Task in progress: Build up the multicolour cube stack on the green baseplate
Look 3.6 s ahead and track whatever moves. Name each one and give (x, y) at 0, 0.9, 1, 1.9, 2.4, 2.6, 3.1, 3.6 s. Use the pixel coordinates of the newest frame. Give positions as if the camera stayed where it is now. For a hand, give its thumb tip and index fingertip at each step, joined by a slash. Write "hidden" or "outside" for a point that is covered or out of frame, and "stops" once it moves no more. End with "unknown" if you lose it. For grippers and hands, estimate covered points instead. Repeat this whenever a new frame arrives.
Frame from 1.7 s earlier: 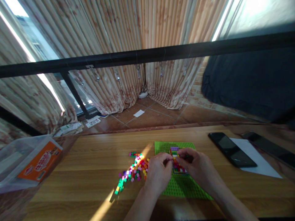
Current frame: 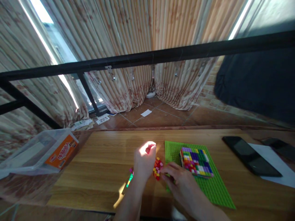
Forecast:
small red cube: (160, 170) (172, 162) (188, 157) (192, 158) (195, 157) (193, 157) (193, 158) hidden
left hand: (153, 147)/(157, 148) (160, 149)/(163, 150) (165, 151)/(169, 153) (182, 160)/(186, 157) (180, 159)/(183, 159) (179, 160)/(182, 159) (184, 165)/(188, 161) (155, 156)/(160, 157)
right hand: (165, 174)/(159, 178) (177, 165)/(170, 165) (192, 158)/(187, 158) (194, 159)/(191, 158) (196, 156)/(195, 158) (195, 156)/(194, 159) (193, 157)/(194, 159) (199, 152)/(197, 155)

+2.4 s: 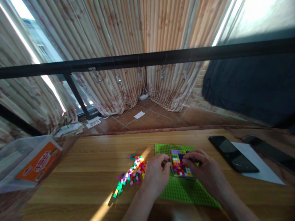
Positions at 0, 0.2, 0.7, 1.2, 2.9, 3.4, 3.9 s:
small red cube: hidden hidden hidden hidden hidden (143, 169) (178, 158)
left hand: (169, 163)/(172, 162) (168, 164)/(171, 163) (173, 169)/(177, 164) (144, 161)/(149, 161) (133, 160)/(137, 155) unknown
right hand: (184, 159)/(183, 160) (183, 159)/(183, 161) (181, 159)/(183, 162) (187, 155)/(186, 157) (148, 172)/(144, 175) (147, 173)/(145, 177) (180, 160)/(177, 161)

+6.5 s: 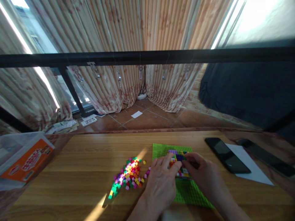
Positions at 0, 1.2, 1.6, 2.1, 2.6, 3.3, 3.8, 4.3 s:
small red cube: hidden hidden (136, 169) (158, 160) (182, 157) (183, 159) (181, 162) (181, 161)
left hand: (172, 174)/(181, 164) (127, 151)/(128, 144) (125, 151)/(127, 144) (133, 153)/(136, 147) (159, 161)/(166, 156) (168, 165)/(175, 159) (168, 166)/(176, 160) (175, 166)/(180, 158)
right hand: (184, 160)/(183, 158) (143, 171)/(138, 170) (140, 170)/(135, 171) (161, 161)/(157, 161) (189, 163)/(181, 159) (188, 164)/(180, 156) (184, 164)/(180, 162) (183, 163)/(180, 163)

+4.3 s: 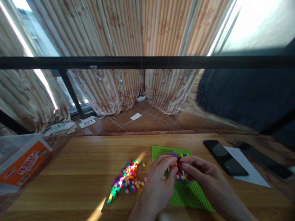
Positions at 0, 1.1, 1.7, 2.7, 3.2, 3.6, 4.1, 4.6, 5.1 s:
left hand: (175, 168)/(180, 160) (177, 169)/(181, 174) (168, 166)/(170, 162) (172, 172)/(174, 164) (130, 163)/(134, 162) (131, 166)/(134, 167) (134, 167)/(136, 170) (137, 172)/(136, 175) (139, 171)/(141, 172)
right hand: (184, 165)/(180, 165) (180, 171)/(177, 173) (186, 165)/(184, 167) (184, 166)/(182, 169) (188, 164)/(186, 162) (187, 165)/(184, 163) (185, 166)/(182, 164) (182, 166)/(180, 164) (177, 167)/(174, 168)

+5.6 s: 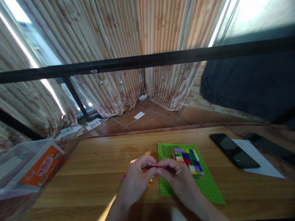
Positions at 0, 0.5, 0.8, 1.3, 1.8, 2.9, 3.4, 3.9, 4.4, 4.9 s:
small red cube: (157, 166) (152, 173) (155, 169) (176, 170) (200, 159) (192, 160) (191, 160) hidden hidden hidden
left hand: (157, 170)/(157, 168) (151, 168)/(153, 166) (155, 163)/(156, 163) (178, 168)/(176, 176) (173, 156)/(174, 159) (179, 160)/(180, 159) (179, 161)/(179, 160) (165, 152)/(165, 151) (136, 145)/(137, 145) (126, 146)/(129, 146)
right hand: (156, 169)/(155, 171) (156, 176)/(151, 180) (159, 173)/(153, 176) (175, 171)/(174, 178) (202, 160)/(198, 161) (192, 161)/(195, 158) (192, 162)/(194, 158) (205, 147)/(203, 148) (160, 172)/(155, 175) (141, 169)/(138, 171)

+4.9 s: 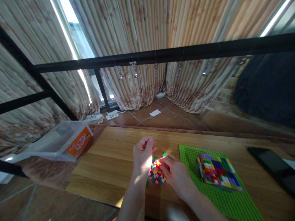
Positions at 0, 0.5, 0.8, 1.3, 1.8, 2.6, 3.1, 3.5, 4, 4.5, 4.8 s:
small red cube: hidden (158, 166) (159, 164) (193, 158) (226, 166) (217, 170) (217, 170) hidden hidden hidden hidden
left hand: (154, 138)/(155, 139) (151, 140)/(153, 139) (153, 141)/(154, 140) (172, 149)/(174, 148) (199, 162)/(203, 161) (208, 165)/(209, 165) (213, 165)/(207, 161) (171, 140)/(171, 139) (145, 135)/(147, 136) stops
right hand: (163, 165)/(159, 165) (163, 165)/(159, 166) (162, 163)/(159, 166) (195, 161)/(190, 155) (229, 169)/(223, 168) (219, 170)/(218, 171) (218, 170)/(218, 171) (217, 165)/(210, 165) (168, 174)/(163, 176) (159, 166)/(155, 169) (167, 165)/(164, 171)

